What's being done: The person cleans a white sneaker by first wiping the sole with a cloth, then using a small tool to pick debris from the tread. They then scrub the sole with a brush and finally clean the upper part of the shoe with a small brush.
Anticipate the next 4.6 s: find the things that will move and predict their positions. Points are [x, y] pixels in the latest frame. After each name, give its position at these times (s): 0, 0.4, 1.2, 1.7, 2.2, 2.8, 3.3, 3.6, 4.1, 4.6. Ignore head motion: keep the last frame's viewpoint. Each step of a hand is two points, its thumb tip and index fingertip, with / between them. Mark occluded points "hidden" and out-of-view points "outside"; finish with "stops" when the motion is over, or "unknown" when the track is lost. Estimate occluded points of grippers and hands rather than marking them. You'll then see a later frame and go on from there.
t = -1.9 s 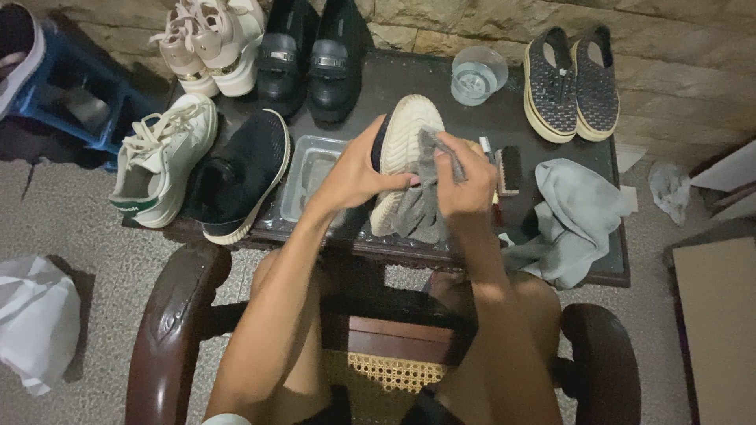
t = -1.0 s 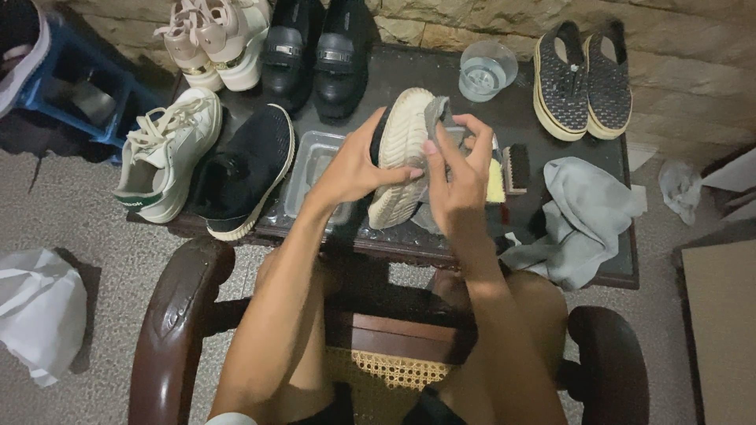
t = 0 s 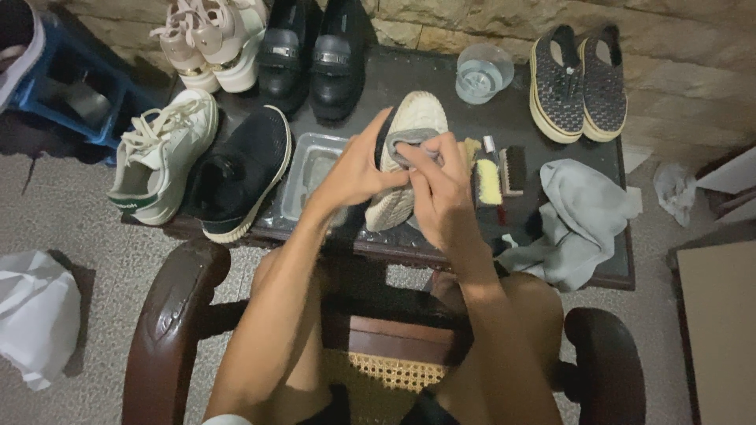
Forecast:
black sneaker with white ridged sole: [402, 159] [399, 160] [404, 163] [410, 173] [412, 177] [404, 165] [404, 163] [403, 162] [395, 154] [398, 157]
small dark gray cloth: [413, 151] [446, 188] [440, 194] [443, 195] [444, 198] [452, 192] [452, 194] [450, 195] [444, 200] [440, 199]
left hand: [412, 171]/[413, 108] [407, 177]/[406, 117] [412, 181]/[415, 123] [420, 194]/[428, 137] [425, 202]/[432, 141] [411, 181]/[402, 117] [409, 181]/[397, 118] [408, 181]/[396, 116] [401, 172]/[382, 101] [405, 177]/[394, 110]
right hand: [422, 160]/[400, 148] [475, 149]/[461, 154] [435, 154]/[434, 148] [445, 148]/[441, 153] [447, 150]/[444, 155] [443, 149]/[452, 150] [438, 148]/[451, 145] [432, 152]/[461, 142] [472, 145]/[466, 105] [445, 148]/[443, 145]

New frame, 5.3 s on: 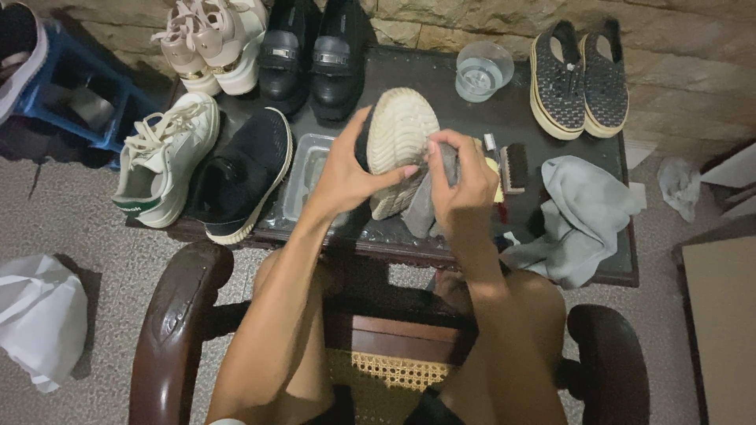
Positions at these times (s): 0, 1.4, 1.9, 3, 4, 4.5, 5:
black sneaker with white ridged sole: [397, 151] [397, 151] [395, 155] [397, 157] [380, 144] [359, 137] [381, 147]
small dark gray cloth: [425, 201] [439, 197] [432, 212] [426, 218] [430, 206] [408, 226] [408, 226]
left hand: [406, 170]/[386, 108] [406, 169]/[387, 102] [405, 178]/[388, 113] [406, 182]/[390, 115] [394, 157]/[364, 96] [372, 145]/[335, 87] [394, 162]/[368, 99]
right hand: [435, 145]/[434, 136] [473, 138]/[473, 132] [428, 147]/[432, 146] [427, 144]/[427, 145] [443, 153]/[455, 148] [423, 187]/[416, 177] [424, 148]/[423, 144]

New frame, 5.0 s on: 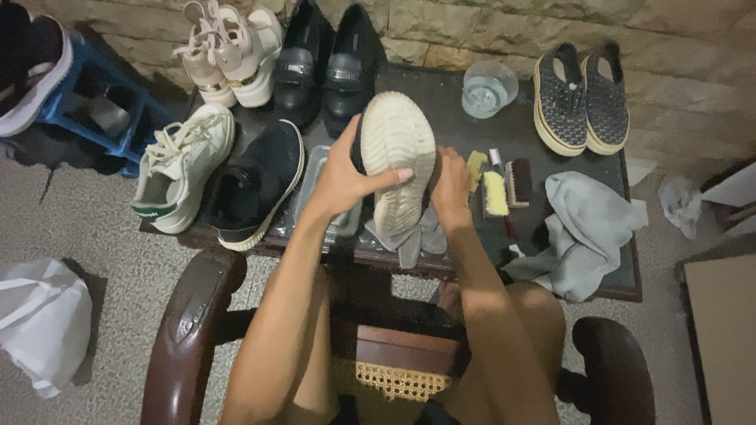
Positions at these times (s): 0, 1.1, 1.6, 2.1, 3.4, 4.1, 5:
black sneaker with white ridged sole: [396, 161] [403, 169] [411, 166] [412, 163] [413, 172] stops
thin metal pick: hidden hidden [488, 147] [478, 170] [473, 169] [477, 156] [482, 158]
left hand: [407, 175]/[384, 115] [410, 178]/[394, 117] [419, 171]/[403, 117] [422, 168]/[405, 114] [422, 177]/[413, 125] [430, 171]/[422, 122] [431, 172]/[421, 122]
right hand: [433, 162]/[432, 159] [446, 174]/[446, 152] [490, 149]/[480, 151] [470, 163]/[471, 175] [463, 161]/[456, 168] [481, 149]/[468, 151] [471, 150]/[457, 158]

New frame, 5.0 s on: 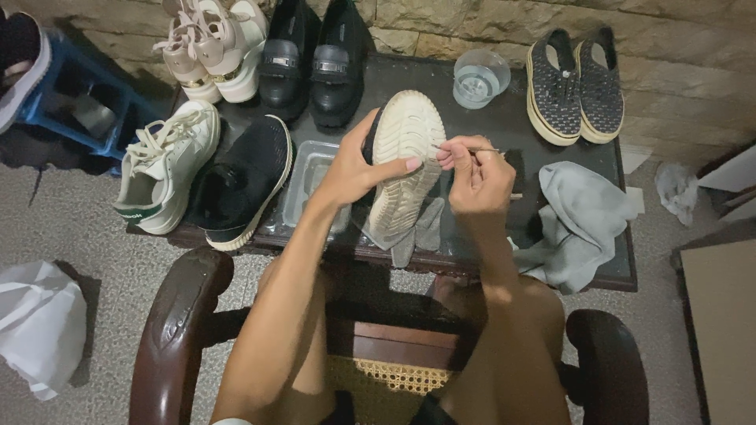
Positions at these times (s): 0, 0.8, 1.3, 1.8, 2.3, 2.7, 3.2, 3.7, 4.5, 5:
thin metal pick: [468, 149] [469, 143] [462, 151] [460, 150] [460, 161] [461, 158] [463, 148] [471, 139] [450, 153] [460, 149]
right hand: [457, 140]/[443, 149] [464, 139]/[450, 145] [443, 146]/[439, 137] [450, 136]/[443, 148] [456, 146]/[436, 157] [454, 149]/[434, 164] [451, 139]/[438, 144] [465, 135]/[446, 135] [430, 147]/[425, 135] [438, 140]/[443, 137]

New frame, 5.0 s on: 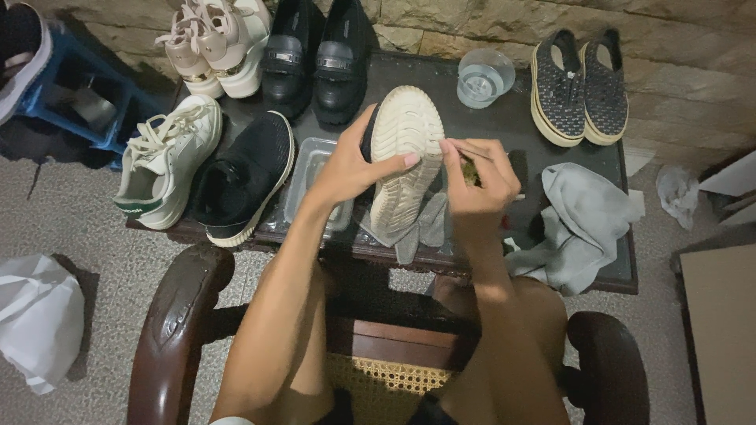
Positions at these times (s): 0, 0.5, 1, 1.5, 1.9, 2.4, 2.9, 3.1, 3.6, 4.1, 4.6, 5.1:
thin metal pick: [465, 150] [464, 154] [447, 168] [460, 167] [465, 161] [469, 147] [467, 150] [463, 156] [461, 157] [467, 165] [473, 150] [477, 172]
left hand: [413, 161]/[401, 109] [416, 160]/[406, 109] [416, 156]/[403, 107] [429, 163]/[417, 115] [428, 162]/[420, 115] [425, 153]/[416, 105] [417, 149]/[404, 103] [422, 151]/[407, 104] [428, 156]/[417, 111] [432, 160]/[425, 116] [413, 162]/[401, 119] [401, 165]/[389, 107]
right hand: [444, 140]/[448, 137] [454, 141]/[442, 142] [435, 150]/[437, 141] [457, 151]/[443, 151] [462, 151]/[439, 166] [464, 140]/[445, 144] [455, 139]/[437, 146] [453, 139]/[439, 140] [450, 142]/[444, 138] [460, 150]/[438, 171] [479, 142]/[451, 146] [468, 175]/[480, 188]

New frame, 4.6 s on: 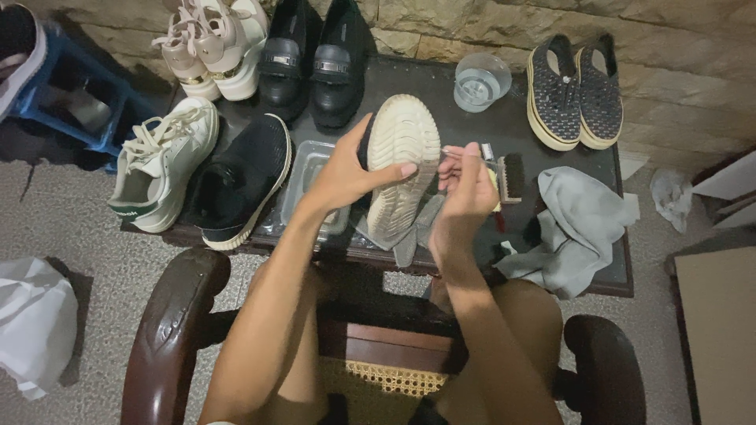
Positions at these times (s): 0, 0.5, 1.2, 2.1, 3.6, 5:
black sneaker with white ridged sole: [399, 165] [390, 164] [389, 162] [403, 161] [405, 153] [425, 136]
thin metal pick: [468, 155] [472, 176] hidden hidden hidden hidden
yellow-bristled scrub brush: [491, 187] [491, 187] hidden [476, 183] [517, 124] [589, 147]
left hand: [408, 167]/[397, 124] [397, 170]/[384, 112] [399, 165]/[382, 110] [405, 193]/[390, 126] [400, 128]/[370, 77] [396, 117]/[420, 124]
right hand: [474, 147]/[446, 150] [463, 179]/[476, 192] [445, 150]/[451, 162] [472, 197]/[487, 160] [521, 136]/[504, 120] [538, 144]/[521, 102]

